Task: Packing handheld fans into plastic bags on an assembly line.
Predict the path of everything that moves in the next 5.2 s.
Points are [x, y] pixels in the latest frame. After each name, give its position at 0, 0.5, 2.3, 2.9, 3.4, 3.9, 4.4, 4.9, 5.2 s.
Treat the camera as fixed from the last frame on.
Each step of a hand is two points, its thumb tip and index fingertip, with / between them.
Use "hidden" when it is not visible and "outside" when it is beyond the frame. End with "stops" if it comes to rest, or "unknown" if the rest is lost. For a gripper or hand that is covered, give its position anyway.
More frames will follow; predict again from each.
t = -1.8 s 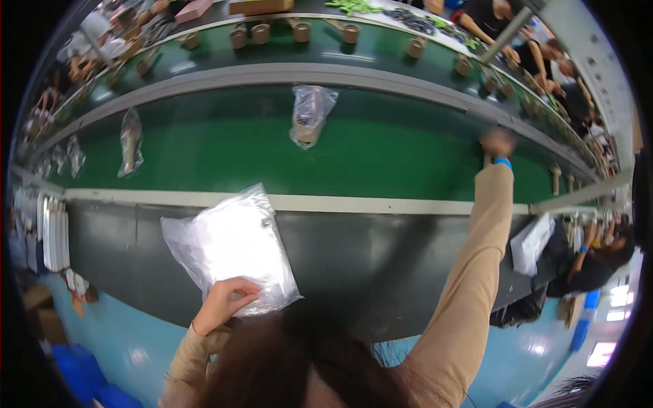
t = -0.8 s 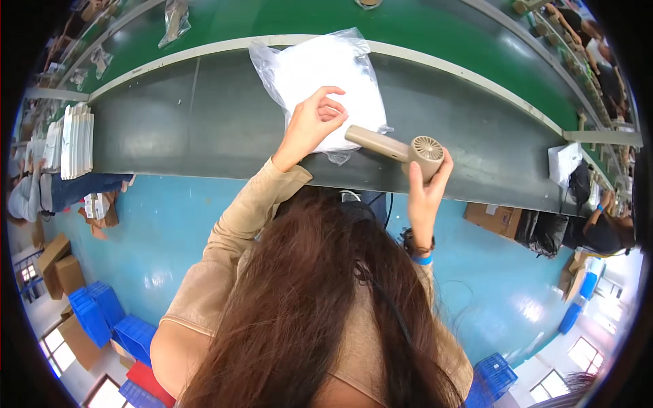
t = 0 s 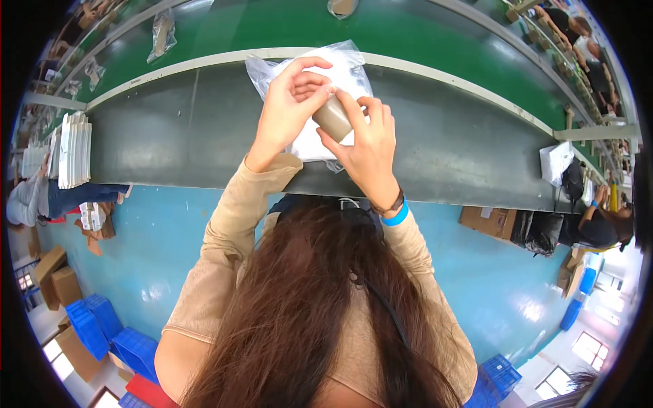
beige handheld fan: [333, 117] [343, 88] [348, 116] [347, 114] [358, 105] [424, 19] [355, 12] stops
clear plastic bag: [329, 138] [342, 101] [352, 120] [351, 118] [359, 106] [423, 24] [401, 18] stops
left hand: [331, 89]/[330, 69] [323, 49]/[322, 40] [319, 93]/[317, 87] [320, 86]/[318, 87] [334, 65]/[330, 63] [366, 118]/[366, 109] [327, 149]/[332, 138] [327, 154]/[331, 145] [324, 143]/[324, 137]
right hand: [327, 130]/[345, 95] [353, 92]/[347, 60] [354, 94]/[343, 84] [365, 109]/[362, 101] [380, 78]/[379, 75] outside [422, 2]/outside [509, 115]/[505, 114] [529, 151]/[551, 142]

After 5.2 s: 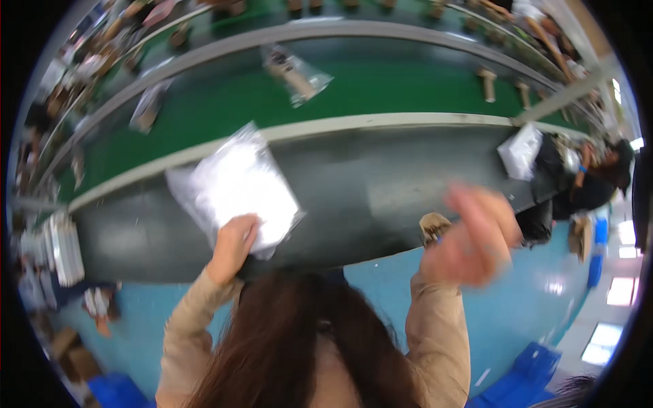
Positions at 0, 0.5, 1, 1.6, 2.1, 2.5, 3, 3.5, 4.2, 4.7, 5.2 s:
beige handheld fan: [488, 84] [488, 84] [488, 84] [484, 75] [484, 86] [411, 118] [305, 244] [274, 237] [261, 179] [277, 183] [291, 137]
clear plastic bag: hidden hidden hidden hidden hidden hidden [288, 207] [285, 211] [282, 185] [294, 187] [303, 139]
left hand: [258, 225]/[259, 218] [261, 211]/[261, 208] [262, 208]/[263, 205] [260, 221]/[260, 217] [271, 237]/[268, 229] [275, 205]/[274, 203] [276, 206]/[276, 202] [274, 207]/[281, 203] [236, 150]/[236, 147] [259, 151]/[257, 147] [275, 97]/[278, 91]
right hand: [438, 212]/[462, 200] [301, 229]/[301, 228] [298, 215]/[309, 220] [486, 85]/[493, 77] [479, 76]/[487, 65] [434, 104]/[423, 98] [340, 238]/[361, 214] [281, 231]/[307, 207] [263, 178]/[269, 148] [278, 163]/[280, 166] [306, 92]/[300, 93]

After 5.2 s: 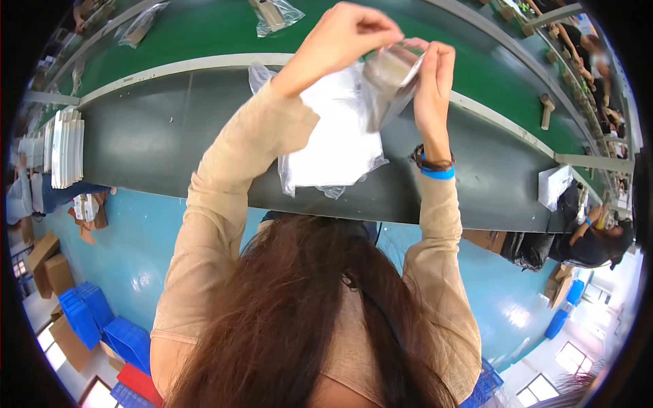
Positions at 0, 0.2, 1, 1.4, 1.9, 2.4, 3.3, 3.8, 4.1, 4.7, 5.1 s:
beige handheld fan: [386, 84] [416, 47] [406, 23] stops
beige handheld fan: [546, 110] [546, 110] [546, 110] [537, 101] [539, 105] [471, 118] [387, 194] [389, 170] [377, 164] [378, 158] [361, 148]
clear plastic bag: [386, 90] [416, 52] [410, 26] stops
left hand: [392, 40]/[391, 35] [395, 59]/[393, 40] [336, 165]/[330, 160] [332, 174]/[325, 167] [339, 167]/[340, 165] [343, 161]/[337, 155] [351, 154]/[351, 148] [340, 145]/[340, 135] [350, 146]/[351, 132] [354, 144]/[361, 125] [352, 124]/[365, 106]
right hand: [424, 49]/[414, 47] [446, 8]/[444, 7] [489, 50]/[488, 48] [534, 107]/[539, 104] [539, 91]/[547, 90] [486, 105]/[467, 100] [383, 196]/[421, 183] [382, 169]/[427, 168] [368, 161]/[407, 156] [367, 156]/[406, 151] [345, 156]/[378, 131]

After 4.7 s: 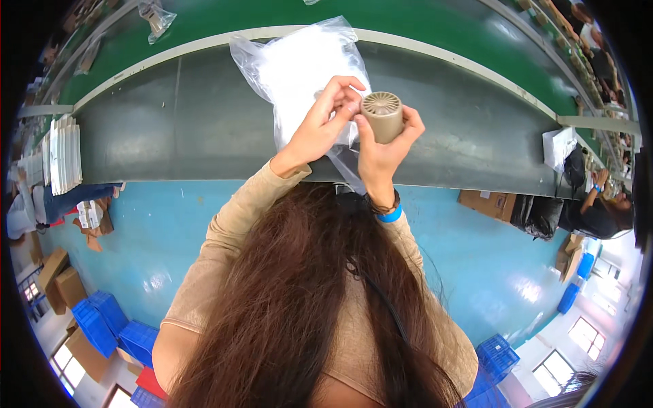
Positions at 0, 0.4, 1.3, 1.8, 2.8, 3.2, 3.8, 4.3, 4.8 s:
beige handheld fan: [380, 115] [360, 104] [356, 78] [355, 80] [425, 4] [411, 3] stops
clear plastic bag: [349, 135] [346, 123] [353, 92] [358, 84] outside [411, 4] stops
left hand: [352, 104]/[357, 85] [348, 82]/[359, 63] [329, 31]/[326, 25] [340, 43]/[338, 33] [348, 141]/[354, 110] [344, 120]/[340, 108] [363, 166]/[358, 135] [339, 130]/[341, 120] [335, 127]/[334, 118]
right hand: [368, 117]/[408, 108] [345, 118]/[375, 86] [354, 79]/[360, 51] [370, 71]/[372, 71] outside outside [410, 124]/[404, 128] [401, 136]/[391, 140] [408, 137]/[394, 141]

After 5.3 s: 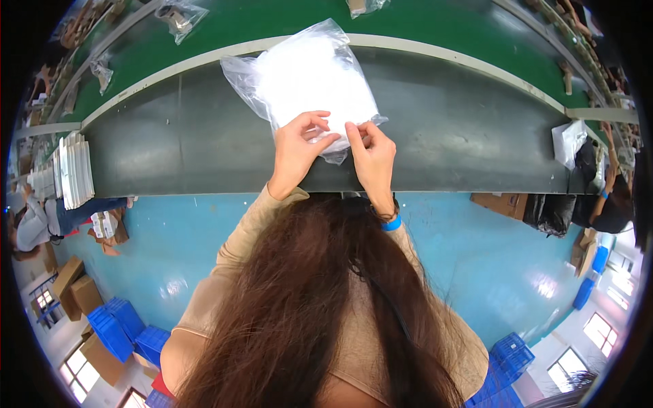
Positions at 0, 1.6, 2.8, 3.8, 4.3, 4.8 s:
beige handheld fan: [567, 78] [567, 78] [567, 78] [535, 39] [505, 80] [418, 161]
left hand: [336, 134]/[330, 128] [330, 141]/[328, 138] [331, 146]/[330, 143] [343, 159]/[342, 150] [360, 124]/[359, 121] [373, 124]/[369, 117]
right hand: [352, 128]/[356, 134] [195, 258]/[181, 267] [474, 369]/[465, 358] [539, 42]/[544, 36] [517, 74]/[498, 65] [423, 163]/[461, 146]

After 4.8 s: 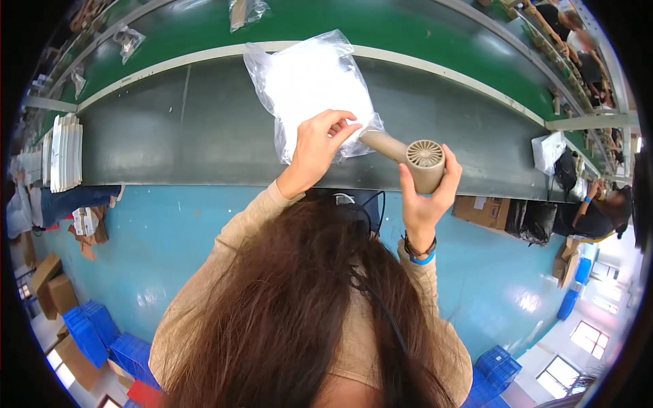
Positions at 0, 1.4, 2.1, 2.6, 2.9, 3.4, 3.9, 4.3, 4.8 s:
beige handheld fan: [406, 156] [354, 100] [376, 104] [395, 88] [415, 31] [392, 14] [386, 9] stops
beige handheld fan: [557, 102] [557, 102] [557, 102] [557, 102] [557, 102] [557, 102] [557, 102] [557, 102] [519, 71]
clear plastic bag: [352, 135] [357, 109] [383, 114] [399, 92] [414, 30] [390, 16] [387, 10] stops
left hand: [357, 128]/[352, 122] [351, 57]/[347, 56] [365, 68]/[365, 69] [381, 49]/[379, 49] [379, 11]/[374, 1] [344, 136]/[343, 124] [327, 131]/[329, 125] [323, 146]/[322, 139] [330, 147]/[326, 142]
right hand: [408, 165]/[446, 145] [359, 96]/[374, 74] [390, 84]/[390, 88] [416, 48]/[408, 55] outside outside [493, 66]/[492, 69] [527, 91]/[539, 99] [512, 72]/[509, 77]

